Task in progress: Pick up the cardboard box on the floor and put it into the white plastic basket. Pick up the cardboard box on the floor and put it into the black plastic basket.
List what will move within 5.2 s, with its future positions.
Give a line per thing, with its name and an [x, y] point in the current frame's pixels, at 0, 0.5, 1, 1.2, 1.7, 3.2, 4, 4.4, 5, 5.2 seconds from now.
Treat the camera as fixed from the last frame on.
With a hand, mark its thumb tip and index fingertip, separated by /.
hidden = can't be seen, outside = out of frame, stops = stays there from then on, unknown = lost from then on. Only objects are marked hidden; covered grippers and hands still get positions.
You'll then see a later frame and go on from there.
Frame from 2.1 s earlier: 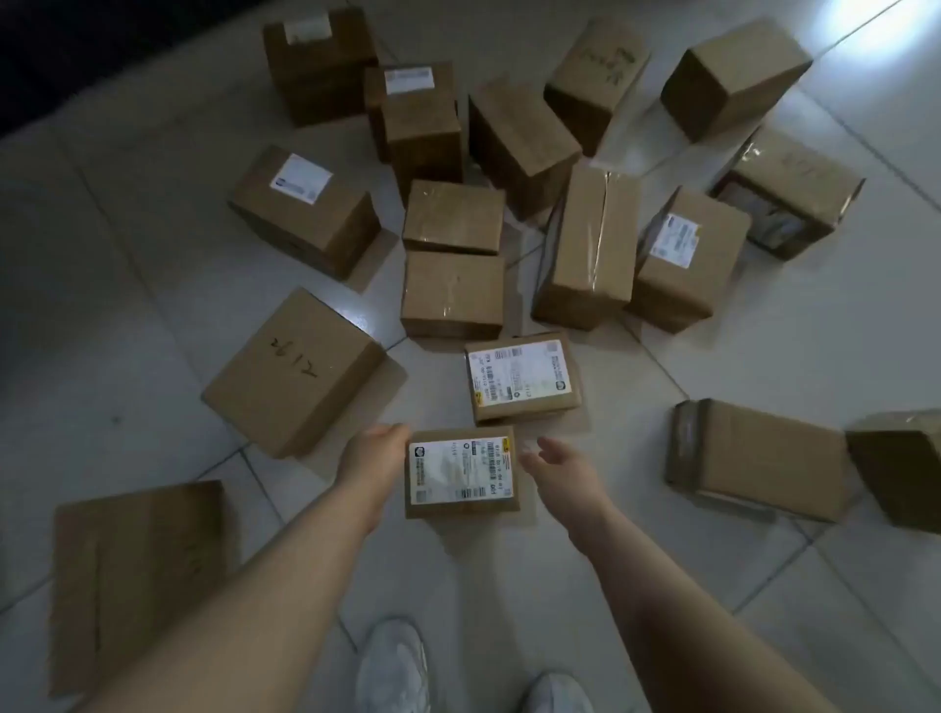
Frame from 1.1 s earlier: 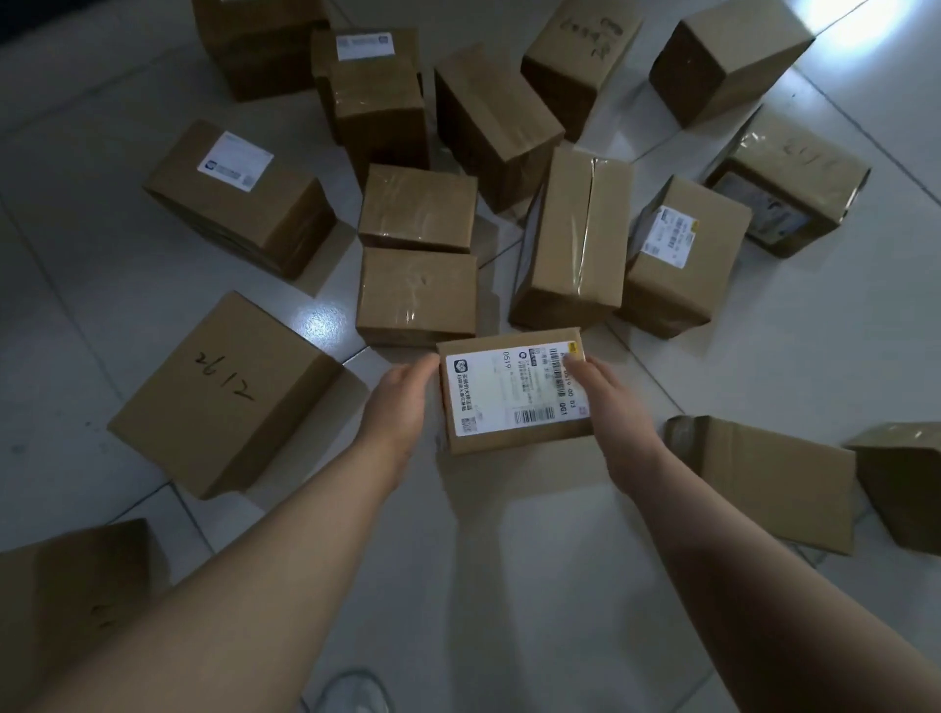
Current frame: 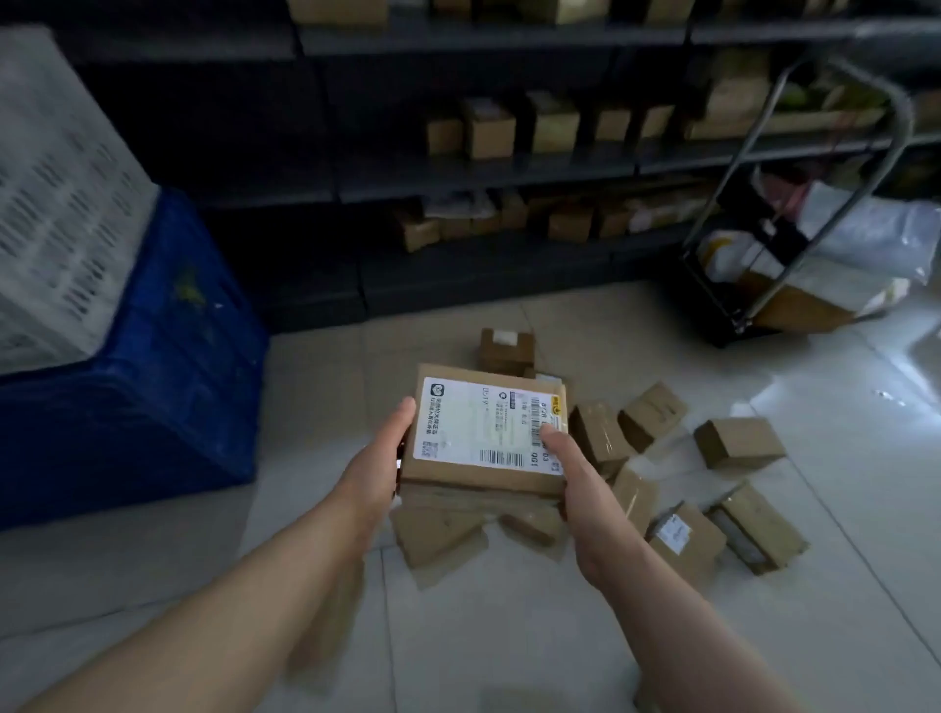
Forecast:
small cardboard box with shipping label: [487, 432] outside outside outside outside outside stops
small cardboard box with shipping label: [482, 500] outside outside outside outside outside hidden hidden hidden hidden
cardboard box marked 2615: [329, 625] [329, 625] [329, 625] [329, 625] [329, 625] [329, 625] [329, 625] [329, 625] [314, 602] [318, 612]
left hand: [413, 401]/[452, 432] outside outside outside outside outside [126, 353]/[101, 366] [272, 474]/[262, 472] [340, 538]/[332, 546] [339, 547]/[337, 559]
right hand: [537, 431]/[510, 447] outside outside outside outside outside [223, 476]/[240, 471] [332, 580]/[329, 578] [338, 629]/[336, 645] [336, 633]/[327, 640]

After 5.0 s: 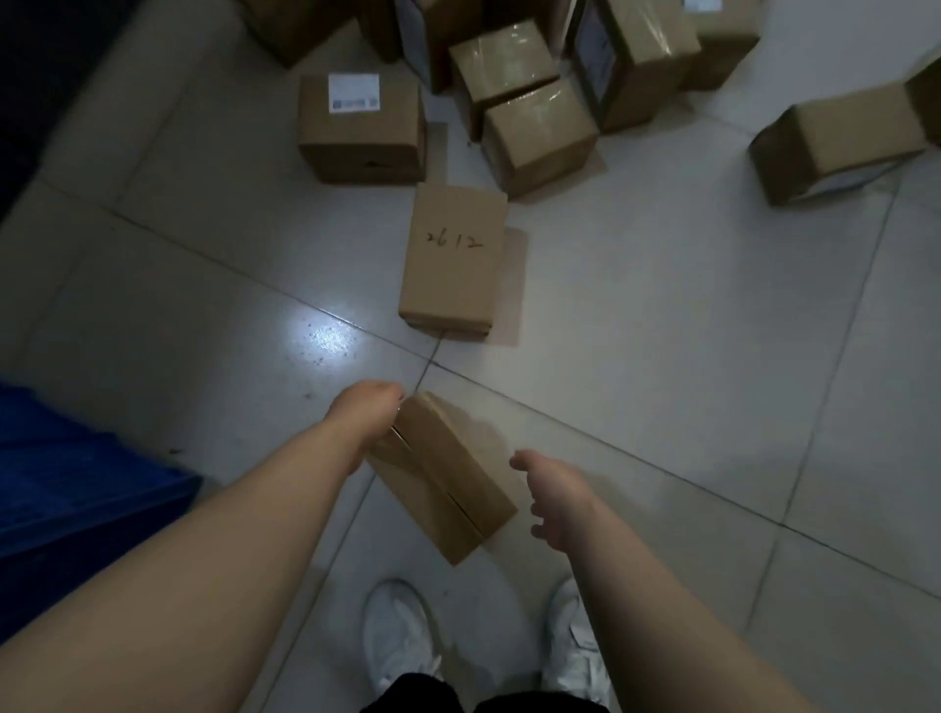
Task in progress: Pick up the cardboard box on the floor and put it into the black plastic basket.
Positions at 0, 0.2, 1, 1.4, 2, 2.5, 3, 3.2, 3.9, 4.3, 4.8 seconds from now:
cardboard box marked 2615: [440, 475] [444, 477] [453, 322] [454, 233] [451, 226] [457, 189] outside hidden hidden hidden hidden
cardboard box marked 2612: [454, 257] [454, 257] [454, 257] [454, 257] hidden hidden hidden [149, 15] hidden hidden hidden
left hand: [394, 388]/[400, 404] [402, 401]/[414, 415] [335, 295]/[363, 329] [349, 229]/[368, 252] [380, 156]/[388, 222] [395, 160]/[443, 198] outside unknown
right hand: [513, 460]/[522, 472] [506, 466]/[500, 481] [555, 303]/[537, 318] [529, 143]/[497, 160] [502, 161]/[509, 211] [514, 123]/[475, 190] outside unknown

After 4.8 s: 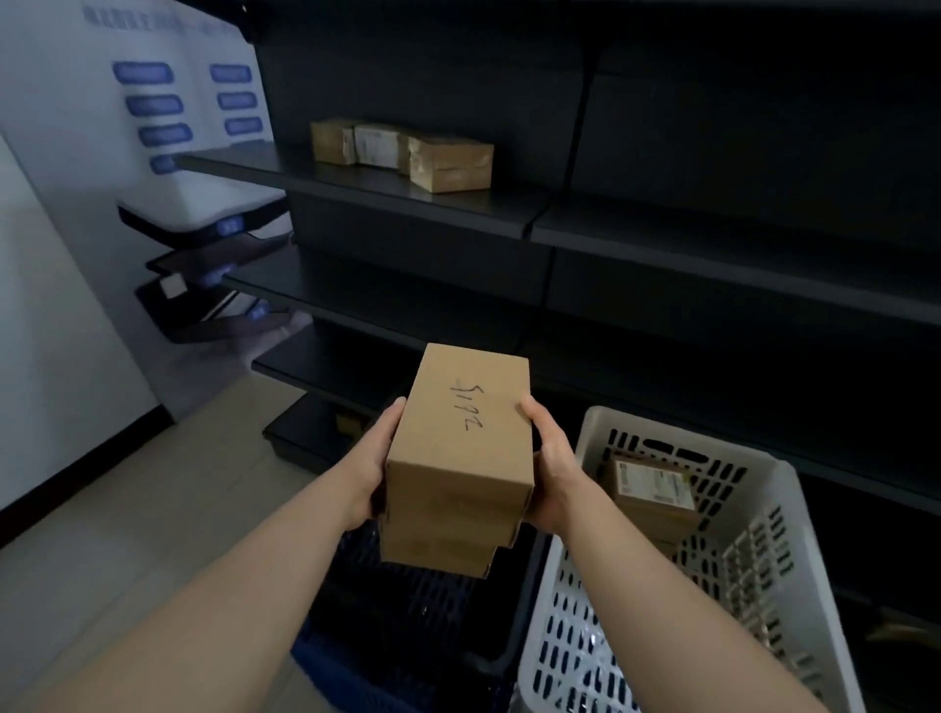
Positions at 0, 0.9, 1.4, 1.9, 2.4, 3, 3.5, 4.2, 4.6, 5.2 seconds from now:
cardboard box marked 2615: [463, 426] [471, 440] [458, 447] stops
cardboard box marked 2612: [441, 545] [449, 513] [447, 509] stops
left hand: [407, 397]/[447, 437] [436, 420]/[449, 443] [428, 425]/[439, 441] [441, 403]/[438, 406] [595, 436]/[593, 447] unknown
right hand: [522, 398]/[481, 430] [503, 432]/[478, 444] [484, 438]/[468, 450] [498, 419]/[508, 438] [656, 486]/[643, 483] unknown

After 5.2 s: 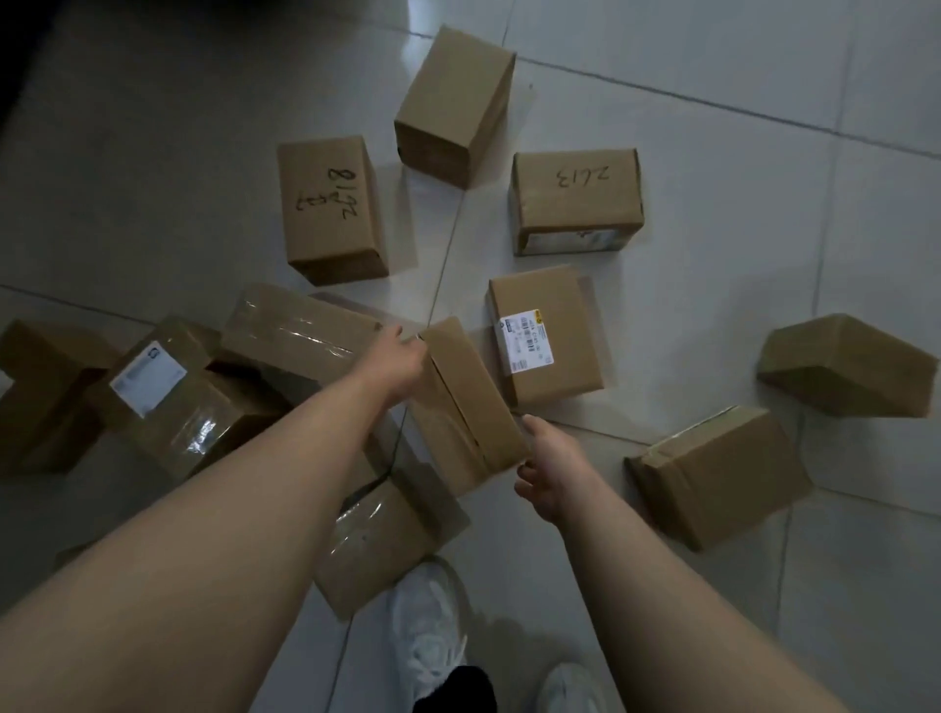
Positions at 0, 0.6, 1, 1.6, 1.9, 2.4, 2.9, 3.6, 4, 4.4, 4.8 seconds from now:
long taped cardboard box with label: [460, 404] [454, 434] [424, 395] hidden hidden hidden hidden hidden hidden hidden hidden
left hand: [420, 340]/[402, 326] [374, 360]/[378, 369] [138, 291]/[210, 353] unknown
right hand: [524, 419]/[510, 430] [529, 420]/[517, 433] [579, 353]/[573, 364] unknown

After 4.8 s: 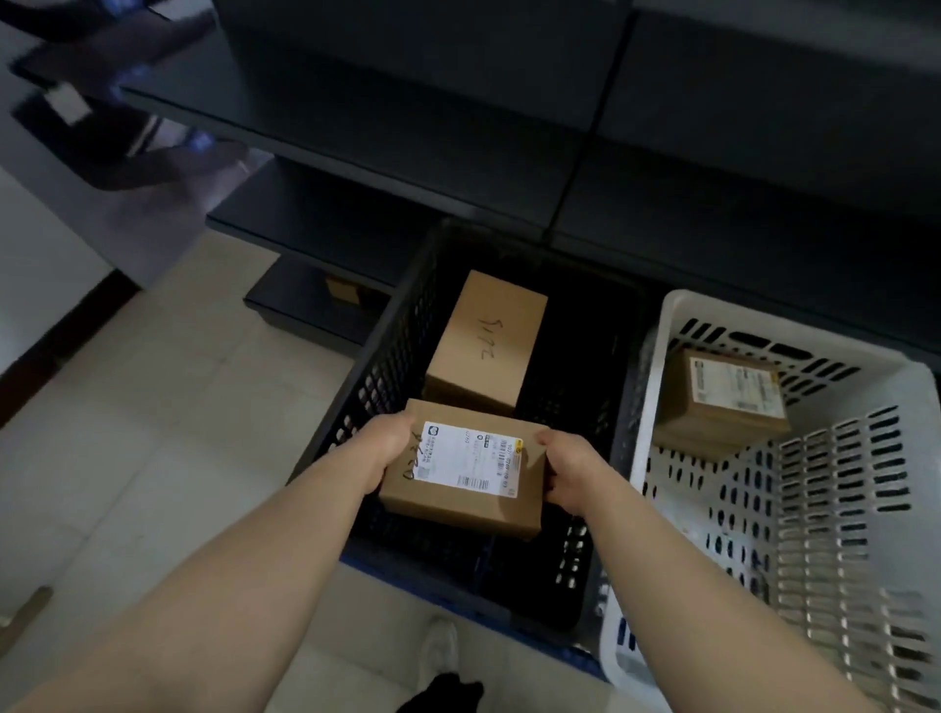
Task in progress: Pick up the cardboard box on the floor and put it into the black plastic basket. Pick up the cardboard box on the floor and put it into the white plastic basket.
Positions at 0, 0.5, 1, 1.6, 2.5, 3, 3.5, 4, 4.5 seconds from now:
long taped cardboard box with label: [466, 468] [456, 475] [489, 500] stops
left hand: [417, 414]/[433, 436] [422, 428]/[431, 449] [555, 399]/[564, 407] outside outside outside outside outside outside
right hand: [539, 436]/[529, 447] [521, 456]/[509, 459] [674, 438]/[660, 428] outside outside outside outside outside outside

